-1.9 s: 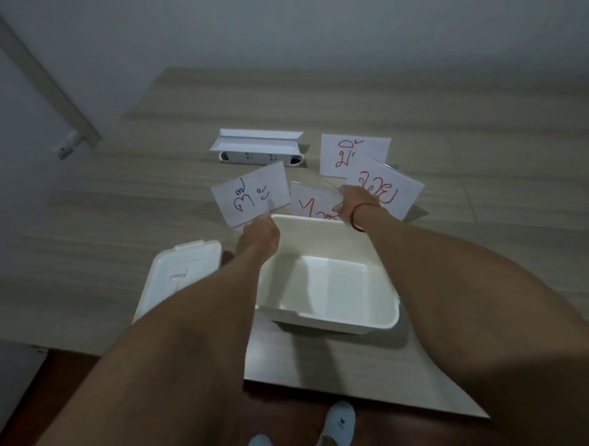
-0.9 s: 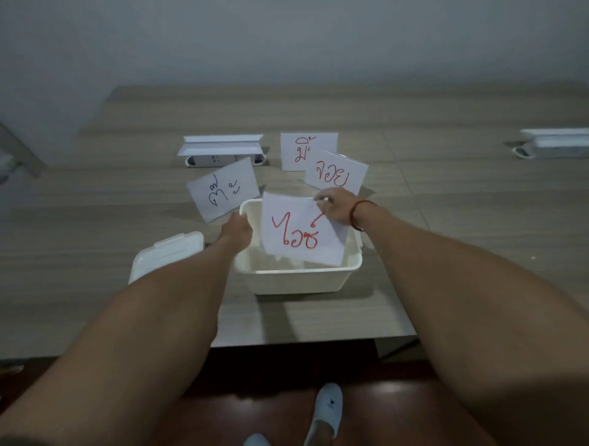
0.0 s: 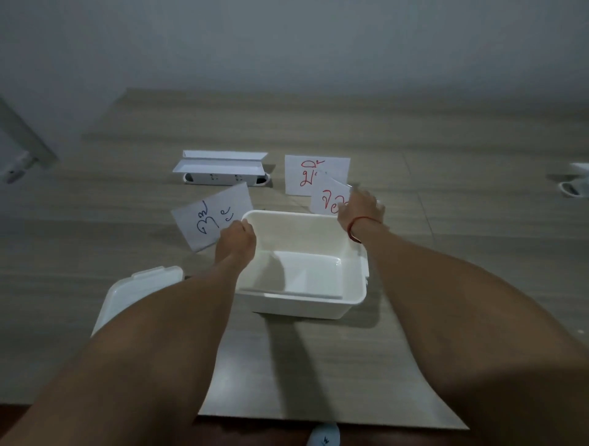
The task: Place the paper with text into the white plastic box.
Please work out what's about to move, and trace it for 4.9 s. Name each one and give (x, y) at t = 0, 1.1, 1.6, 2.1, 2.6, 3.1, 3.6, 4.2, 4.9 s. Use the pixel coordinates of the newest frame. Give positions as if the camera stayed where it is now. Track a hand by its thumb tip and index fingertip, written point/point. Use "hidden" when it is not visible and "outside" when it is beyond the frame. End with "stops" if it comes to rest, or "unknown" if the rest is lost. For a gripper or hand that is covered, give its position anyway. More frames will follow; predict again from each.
white card with red text จอย: (336, 198) (318, 183) (295, 260) hidden hidden hidden hidden hidden hidden
white card with dark blue text: (214, 216) (214, 216) (214, 216) (219, 211) (223, 195) (290, 182) (304, 249) (296, 225) (296, 225)
white card with red text มิ้น: (316, 174) (316, 174) (316, 174) (316, 174) (316, 174) (316, 174) (316, 174) (316, 174) (309, 161)
white plastic box: (300, 264) (301, 254) (298, 257) (301, 252) (301, 252) (302, 254) (301, 255) (297, 242) (297, 211)
left hand: (241, 219)/(241, 235) (246, 222)/(244, 223) (245, 221)/(247, 229) (217, 196)/(209, 186) (208, 192)/(215, 182) (274, 150)/(275, 150) (286, 248)/(288, 249) (244, 211)/(241, 217) (252, 182)/(240, 196)
right hand: (342, 201)/(351, 193) (340, 146)/(334, 151) (302, 254)/(306, 258) (301, 210)/(310, 205) (300, 212)/(308, 204) (357, 231)/(363, 219) (364, 241)/(364, 236) (357, 226)/(358, 220) (319, 165)/(316, 158)

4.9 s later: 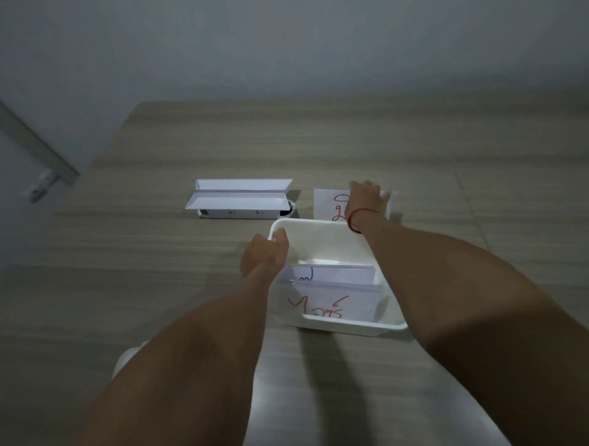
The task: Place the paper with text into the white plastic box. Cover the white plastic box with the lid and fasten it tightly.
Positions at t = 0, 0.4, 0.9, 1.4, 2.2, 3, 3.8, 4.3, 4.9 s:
white card with red text มิ้น: (348, 206) (349, 194) (338, 223) (320, 327) hidden hidden hidden hidden hidden
white plastic box: (336, 278) (336, 285) (331, 321) (328, 325) (324, 385) stops
white plastic lid with handle: (127, 360) (127, 360) (127, 360) (127, 360) (127, 360) (179, 414) (16, 224) (191, 244) (319, 257)
left hand: (276, 231)/(262, 243) (276, 235)/(259, 246) (264, 254)/(261, 257) (266, 258)/(262, 260) (62, 291)/(57, 291) (109, 409)/(98, 416) outside (56, 290)/(74, 279) (236, 252)/(226, 261)
right hand: (357, 201)/(352, 191) (353, 183)/(345, 173) (342, 171)/(341, 162) (329, 275)/(328, 279) (120, 265)/(146, 234) (176, 374)/(207, 332) outside/(22, 194) (213, 214)/(258, 222) (395, 244)/(408, 256)

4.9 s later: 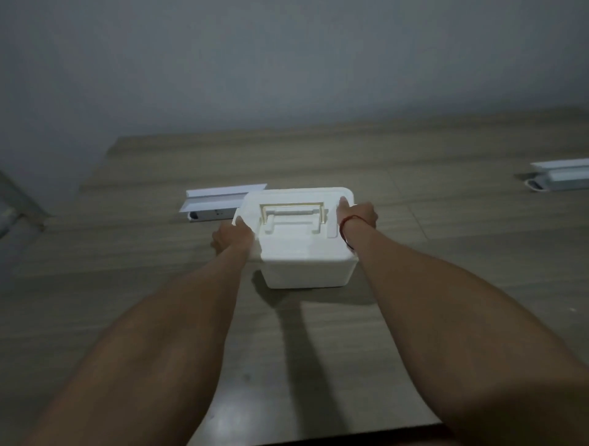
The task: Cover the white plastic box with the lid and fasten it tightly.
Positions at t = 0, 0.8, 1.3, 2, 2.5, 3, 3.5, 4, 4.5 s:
white plastic box: (305, 269) (305, 269) (305, 269) (305, 269) (316, 262) (314, 264) (313, 262) (296, 230) (302, 251)
white plastic lid with handle: (295, 223) (307, 229) (306, 231) (305, 233) (307, 232) (305, 231) (304, 231) (293, 209) (295, 212)
left hand: (238, 218)/(228, 231) (259, 225)/(248, 234) (253, 223)/(246, 239) (258, 226)/(248, 239) (255, 228)/(254, 238) (277, 212)/(250, 231) (269, 233)/(243, 229) (263, 209)/(240, 207) (276, 241)/(255, 231)
right hand: (343, 198)/(355, 210) (349, 218)/(355, 217) (346, 213)/(358, 223) (343, 216)/(359, 232) (350, 218)/(359, 230) (323, 204)/(353, 220) (331, 224)/(355, 220) (320, 202)/(342, 201) (321, 231)/(340, 220)

